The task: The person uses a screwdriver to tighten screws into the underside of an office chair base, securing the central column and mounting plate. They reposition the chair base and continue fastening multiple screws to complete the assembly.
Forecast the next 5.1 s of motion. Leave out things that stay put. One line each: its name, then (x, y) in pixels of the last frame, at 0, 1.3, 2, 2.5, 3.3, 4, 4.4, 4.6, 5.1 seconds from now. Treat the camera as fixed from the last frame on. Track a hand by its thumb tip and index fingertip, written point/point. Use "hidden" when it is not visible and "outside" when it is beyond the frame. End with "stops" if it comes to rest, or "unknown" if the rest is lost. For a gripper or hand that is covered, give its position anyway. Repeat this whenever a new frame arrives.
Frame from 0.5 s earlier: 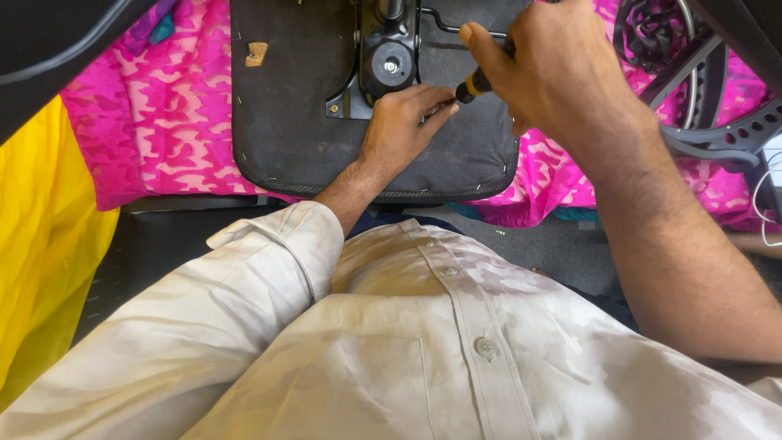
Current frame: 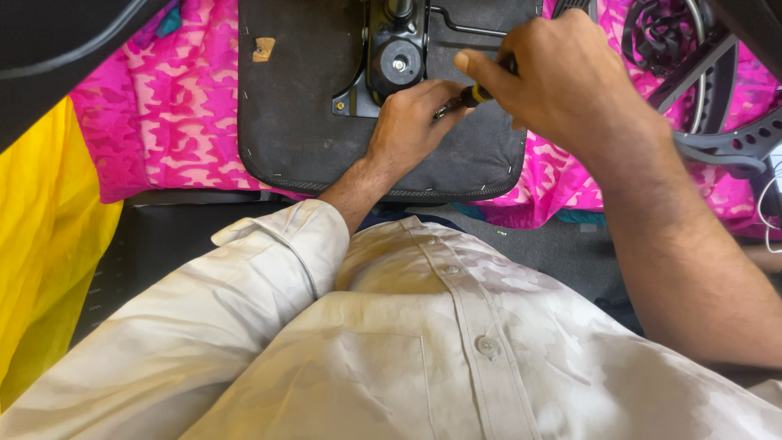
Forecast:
black and yellow screwdriver: (478, 93) (480, 89) (474, 83) (482, 81) (481, 77) (487, 90) (486, 83) (484, 56) (483, 92)
left hand: (469, 112)/(462, 90) (464, 111)/(460, 97) (460, 109)/(456, 96) (465, 109)/(461, 94) (462, 105)/(455, 98) (463, 113)/(456, 103) (462, 107)/(459, 99) (459, 102)/(459, 91) (461, 113)/(454, 104)
right hand: (474, 69)/(510, 85) (486, 74)/(512, 50) (503, 96)/(499, 47) (503, 94)/(538, 60) (505, 85)/(497, 43) (491, 67)/(537, 60) (509, 70)/(540, 47) (504, 77)/(549, 25) (509, 36)/(570, 53)

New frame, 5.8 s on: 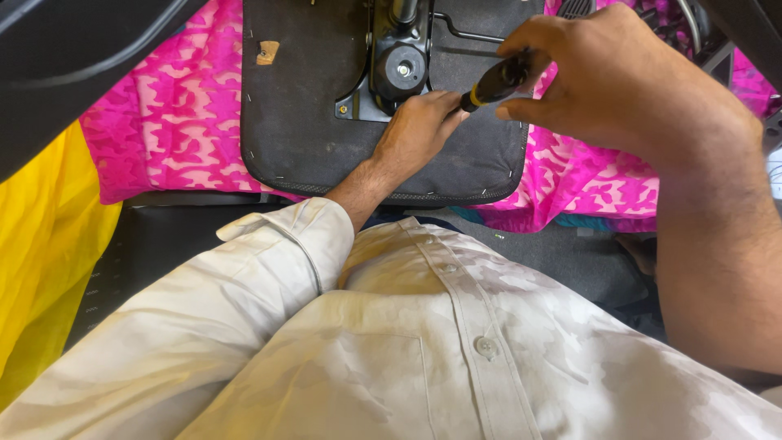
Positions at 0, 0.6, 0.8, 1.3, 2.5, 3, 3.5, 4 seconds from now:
black and yellow screwdriver: (486, 89) (488, 91) (487, 90) (489, 88) (496, 94) (494, 104) (493, 97) (488, 102)
left hand: (467, 114)/(462, 101) (468, 114)/(463, 105) (469, 113)/(464, 103) (468, 112)/(463, 102) (439, 130)/(443, 112) (444, 140)/(445, 111) (420, 142)/(427, 115) (421, 145)/(428, 116)
right hand: (505, 110)/(511, 54) (500, 89)/(535, 55) (501, 95)/(514, 55) (510, 38)/(553, 63) (515, 102)/(523, 69) (502, 64)/(524, 59) (493, 96)/(503, 51) (502, 97)/(529, 100)

